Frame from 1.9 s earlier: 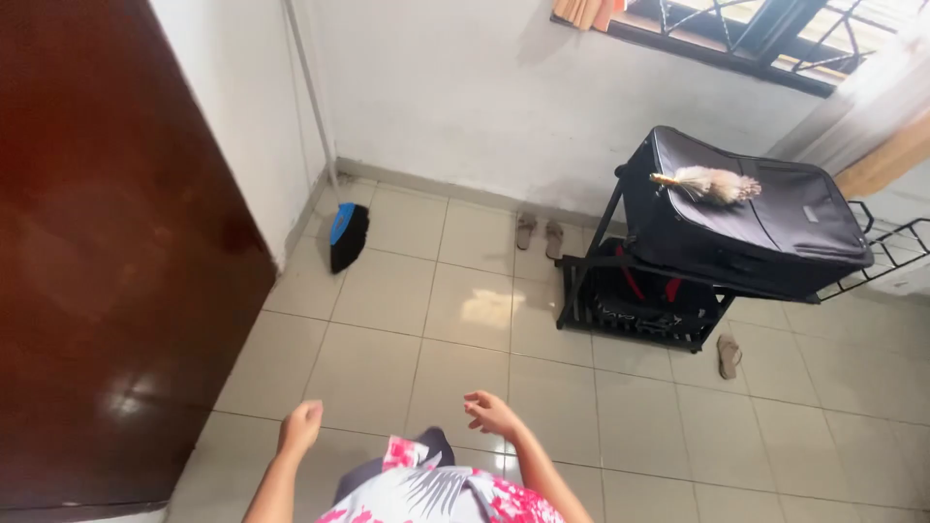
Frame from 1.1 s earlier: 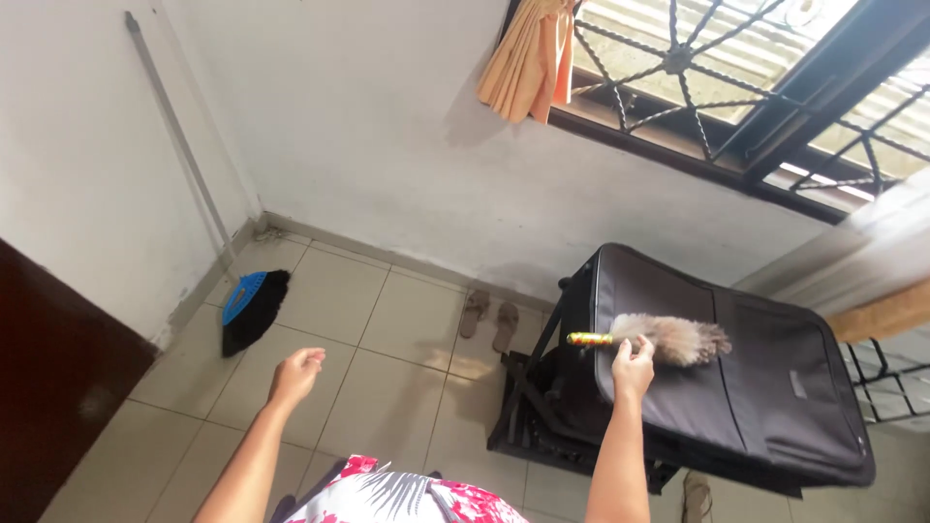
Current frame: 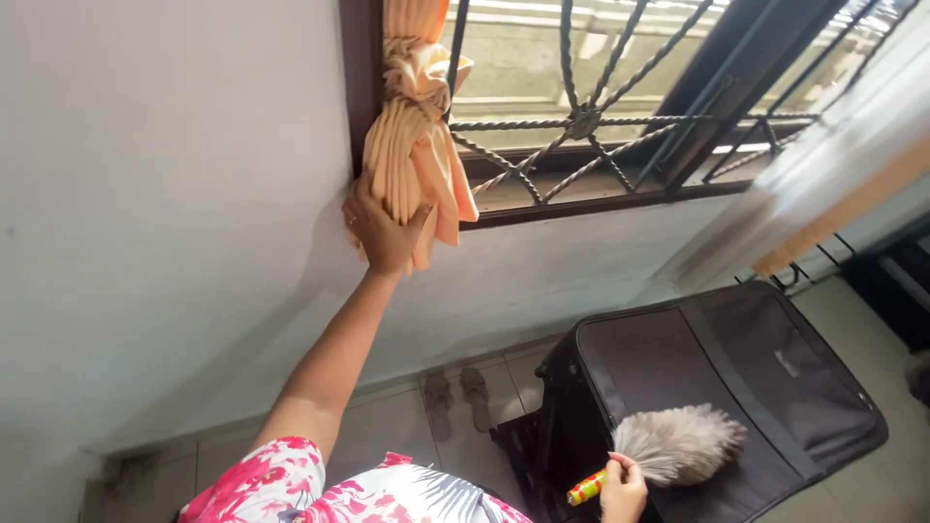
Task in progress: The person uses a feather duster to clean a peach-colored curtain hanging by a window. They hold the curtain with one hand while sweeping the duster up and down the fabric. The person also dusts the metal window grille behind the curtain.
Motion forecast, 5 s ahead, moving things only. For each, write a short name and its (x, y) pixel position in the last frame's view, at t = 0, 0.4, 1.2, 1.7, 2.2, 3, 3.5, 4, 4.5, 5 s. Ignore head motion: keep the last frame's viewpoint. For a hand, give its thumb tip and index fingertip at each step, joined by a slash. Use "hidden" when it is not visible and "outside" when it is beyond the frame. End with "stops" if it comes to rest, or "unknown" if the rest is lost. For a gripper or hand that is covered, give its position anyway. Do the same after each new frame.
brown feather duster: (668, 447) (615, 386) (534, 343) (540, 357) (551, 316) (677, 251) (863, 154) (533, 57) outside (111, 2)
peach-colored curtain: (416, 131) (426, 141) (440, 169) (451, 163) (478, 149) (526, 82) (471, 51) (341, 96) (314, 152) (321, 179)
left hand: (429, 206)/(371, 174) (401, 199)/(380, 189) (394, 260)/(359, 210) (425, 190)/(362, 167) (444, 232)/(425, 247) (189, 94)/(222, 72) (114, 94)/(138, 99) (14, 273)/(50, 298) outside outside
right hand: (614, 465)/(611, 457) (570, 431)/(564, 422) (501, 412)/(500, 402) (500, 423)/(502, 416) (515, 395)/(517, 391) (555, 343)/(582, 329) (761, 217)/(809, 194) unknown

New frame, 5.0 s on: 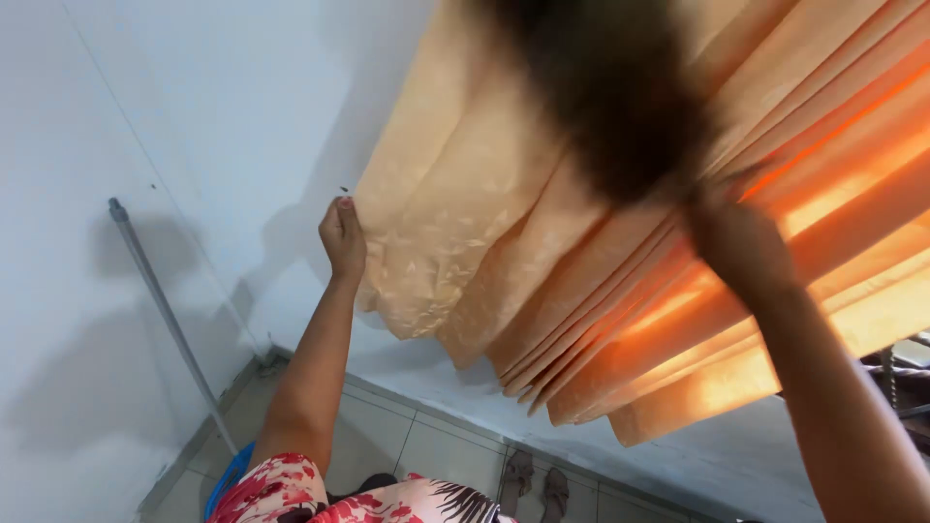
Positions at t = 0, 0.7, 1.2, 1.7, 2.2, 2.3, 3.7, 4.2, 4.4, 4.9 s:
brown feather duster: (618, 94) (720, 117) outside (598, 441) outside outside outside (878, 73) (759, 98) (780, 76)
peach-colored curtain: (610, 240) (607, 245) (674, 240) (674, 240) (796, 333) (780, 326) (683, 204) (659, 228) (637, 233) (618, 223)
left hand: (351, 200)/(357, 222) (359, 190)/(351, 208) (462, 176)/(393, 116) (616, 272)/(582, 186) (699, 353)/(695, 305) (682, 353)/(680, 331) (464, 243)/(463, 251) (453, 238)/(459, 240) (436, 229)/(435, 222) (357, 224)/(357, 233)
right hand: (712, 207)/(726, 190) (765, 243)/(768, 235) outside (560, 503)/(562, 509) (768, 453)/(726, 447) (745, 443)/(729, 434) outside (862, 184)/(877, 174) (791, 216)/(796, 207) (745, 192)/(750, 183)

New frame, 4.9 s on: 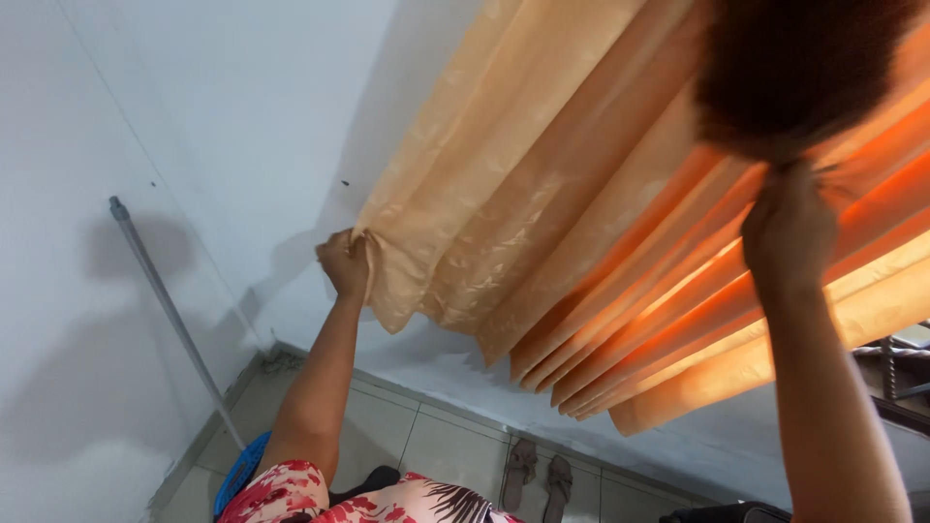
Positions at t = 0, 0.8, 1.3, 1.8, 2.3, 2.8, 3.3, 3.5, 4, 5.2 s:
brown feather duster: (796, 76) (533, 138) (614, 96) (493, 250) outside outside (685, 393) (902, 382) (627, 446) (692, 299)
peach-colored curtain: (625, 225) (597, 243) (584, 233) (609, 183) (687, 86) (742, 69) (810, 171) (810, 171) (810, 171) (753, 265)
left hand: (355, 234)/(355, 243) (320, 215)/(313, 199) (326, 221)/(315, 197) (335, 232)/(321, 209) (382, 197)/(340, 166) (425, 186)/(379, 146) (581, 209)/(551, 155) (633, 237)/(605, 158) (799, 365)/(829, 264) (619, 210)/(629, 179)
right hand: (760, 194)/(765, 185) (615, 253)/(611, 244) (647, 209)/(648, 195) (606, 258)/(581, 237) outside outside (621, 399)/(608, 401) (702, 376)/(702, 371) (598, 456)/(589, 453) (569, 352)/(571, 340)

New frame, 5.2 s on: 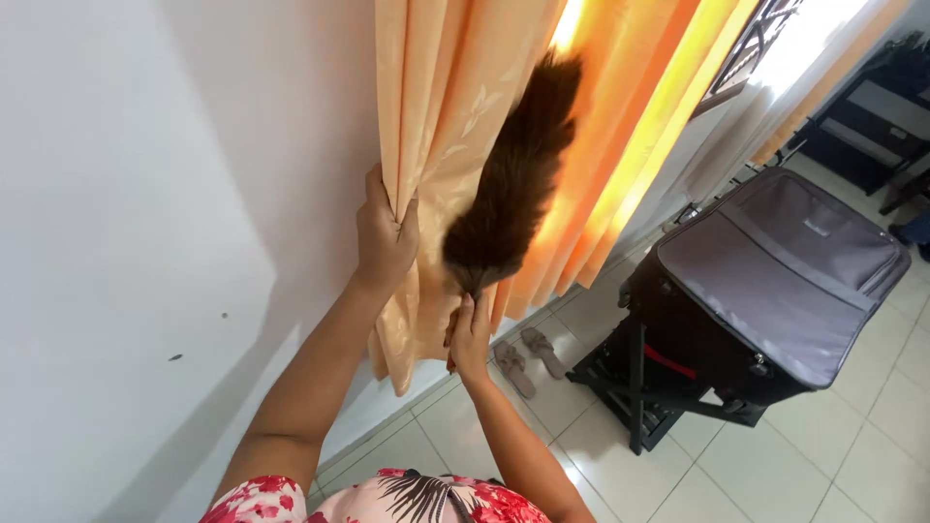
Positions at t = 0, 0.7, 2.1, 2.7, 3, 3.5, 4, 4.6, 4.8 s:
brown feather duster: (509, 189) (512, 181) (628, 187) (508, 300) (642, 118) (520, 305) (666, 220) outside outside
peach-colored curtain: (538, 160) (534, 165) (521, 127) (524, 127) (511, 131) (547, 103) (627, 61) (581, 64) (554, 71)
left hand: (409, 189)/(391, 158) (412, 190)/(403, 162) (418, 187)/(403, 158) (406, 188)/(395, 157) (418, 193)/(406, 166) (461, 163)/(424, 122) outside outside outside
right hand: (472, 306)/(464, 295) (478, 306)/(473, 294) (537, 223)/(535, 225) (490, 309)/(487, 312) (527, 220)/(523, 213) (487, 338)/(478, 348) (562, 286)/(549, 292) outside outside

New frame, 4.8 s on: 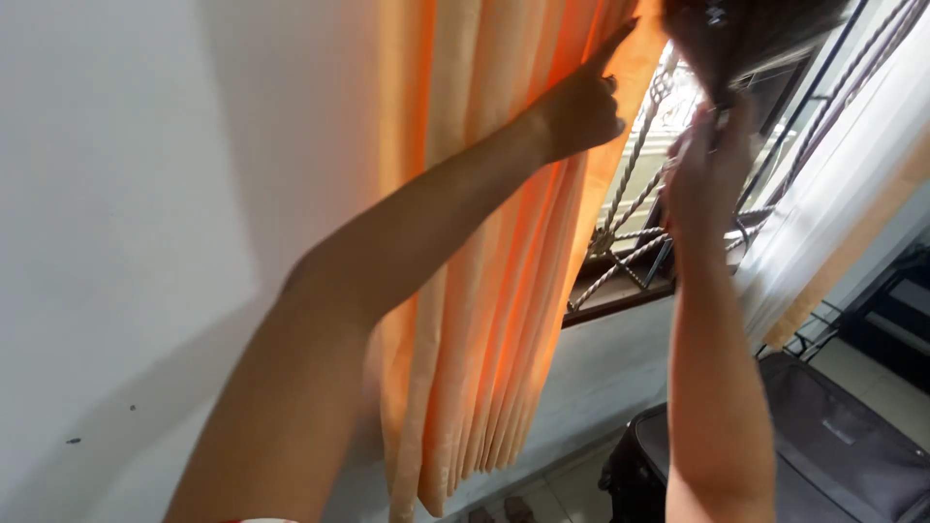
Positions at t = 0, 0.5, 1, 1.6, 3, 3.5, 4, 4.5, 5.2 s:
brown feather duster: (734, 36) (572, 256) (669, 434) (705, 297) (551, 478) (573, 507) (609, 364) (600, 443) (544, 440)
peach-colored curtain: (497, 240) (470, 276) (488, 285) (497, 299) hidden hidden (508, 298) (514, 324) (486, 359)
left hand: (583, 112)/(578, 134) (525, 162)/(526, 178) (556, 217)/(552, 215) (517, 190)/(520, 210) unknown
right hand: (709, 111)/(705, 101) (545, 383)/(547, 374) (544, 500)/(540, 507) (569, 399)/(568, 394) (516, 522)/(506, 522) outside (532, 474)/(526, 472) outside outside

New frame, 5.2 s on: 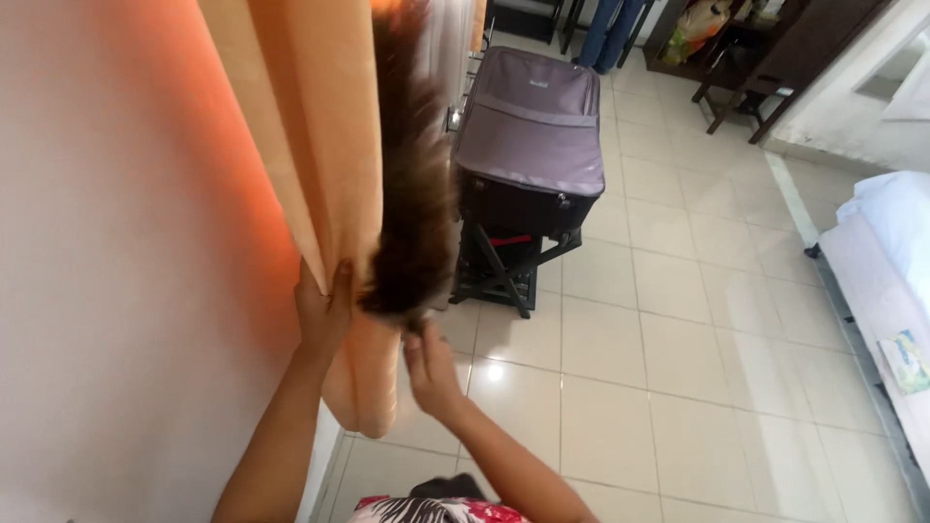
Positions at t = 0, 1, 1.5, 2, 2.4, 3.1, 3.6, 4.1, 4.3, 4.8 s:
brown feather duster: (411, 196) (412, 301) (384, 219) (475, 224) (411, 376) (428, 137) (329, 298) (439, 226) (387, 101) (392, 352)
peach-colored curtain: (320, 174) (304, 133) (324, 127) (310, 176) (294, 191) (262, 196) (285, 196) (275, 175) (250, 196) (279, 193)
left hand: (343, 264)/(320, 234) (285, 250)/(277, 239) (286, 269)/(280, 245) (332, 270)/(202, 261) (311, 132)/(227, 88) (205, 177)/(140, 130) (182, 191)/(85, 139) (207, 184)/(99, 123) (197, 190)/(91, 135) (204, 195)/(108, 138)
right hand: (418, 336)/(408, 328) (446, 359)/(449, 363) (435, 322)/(431, 332) (477, 337)/(472, 350) (448, 403)/(451, 413) (456, 275)/(448, 280) (385, 369)/(382, 346) (446, 332)/(442, 330) (404, 240)/(401, 245) (427, 386)/(426, 392)

